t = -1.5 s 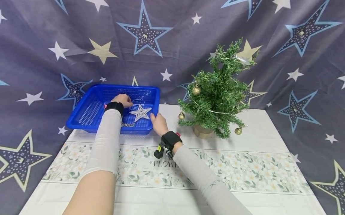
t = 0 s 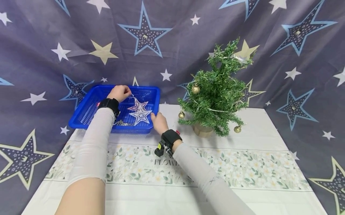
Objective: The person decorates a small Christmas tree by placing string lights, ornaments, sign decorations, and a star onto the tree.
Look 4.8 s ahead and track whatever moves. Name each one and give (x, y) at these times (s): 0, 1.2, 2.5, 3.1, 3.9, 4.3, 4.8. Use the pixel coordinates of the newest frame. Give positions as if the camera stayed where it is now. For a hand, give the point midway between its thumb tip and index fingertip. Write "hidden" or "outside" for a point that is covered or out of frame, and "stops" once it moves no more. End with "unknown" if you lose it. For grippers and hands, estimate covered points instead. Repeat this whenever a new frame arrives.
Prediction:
pink glitter star ornament: (138, 107) (143, 85) (178, 141) (187, 125) (193, 125) stops
left hand: (124, 93) (134, 62) (174, 117) (180, 101) (192, 98) (191, 104) (191, 106)
right hand: (147, 114) (149, 120) (174, 121) (187, 104) (198, 101) (197, 106) (195, 106)

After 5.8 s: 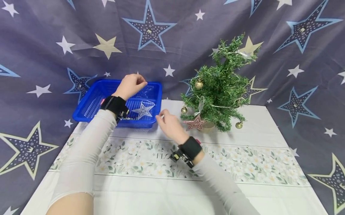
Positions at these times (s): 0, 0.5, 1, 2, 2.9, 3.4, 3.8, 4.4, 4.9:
white star ornament: (143, 110) (143, 110) (143, 110) (150, 110) (146, 97) (174, 104) (219, 146) (232, 163) (263, 141)
left hand: (140, 85) (143, 97) (147, 103) (143, 98) (130, 75) (141, 59) (188, 105) (234, 137) (248, 124)
right hand: (152, 116) (150, 114) (149, 115) (149, 114) (148, 114) (151, 141) (209, 127) (233, 139) (258, 119)

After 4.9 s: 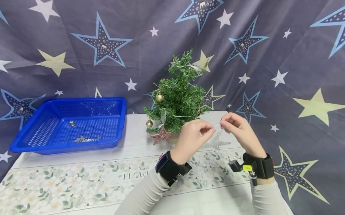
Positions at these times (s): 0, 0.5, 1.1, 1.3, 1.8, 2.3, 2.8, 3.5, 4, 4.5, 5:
white star ornament: (217, 144) (198, 139) (192, 131) stops
left hand: (207, 130) (188, 111) (180, 105) (180, 105) (182, 108) (184, 110) (167, 110) (113, 110) (67, 104) (62, 118) (61, 118)
right hand: (215, 124) (198, 110) (187, 100) (186, 100) (187, 102) (187, 106) (187, 106) (145, 143) (113, 134) (110, 135) (110, 135)

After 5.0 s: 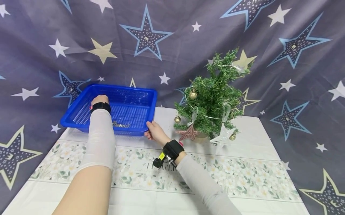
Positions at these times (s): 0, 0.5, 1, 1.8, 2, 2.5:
small gold bell: hidden hidden hidden (146, 80) (172, 81) (218, 67)
left hand: (100, 102) (100, 104) (102, 97) (141, 79) (165, 81) (211, 69)
right hand: (140, 124) (141, 124) (141, 124) (163, 96) (179, 83) (211, 69)

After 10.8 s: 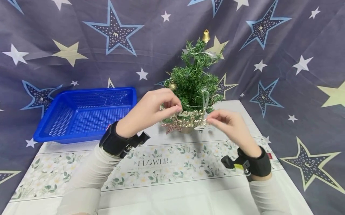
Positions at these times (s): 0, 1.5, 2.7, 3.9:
gold Merry Christmas sign: (189, 119) (195, 83) (196, 83) (199, 81)
left hand: (174, 109) (171, 83) (173, 81) (179, 80)
right hand: (201, 120) (205, 85) (205, 85) (209, 85)

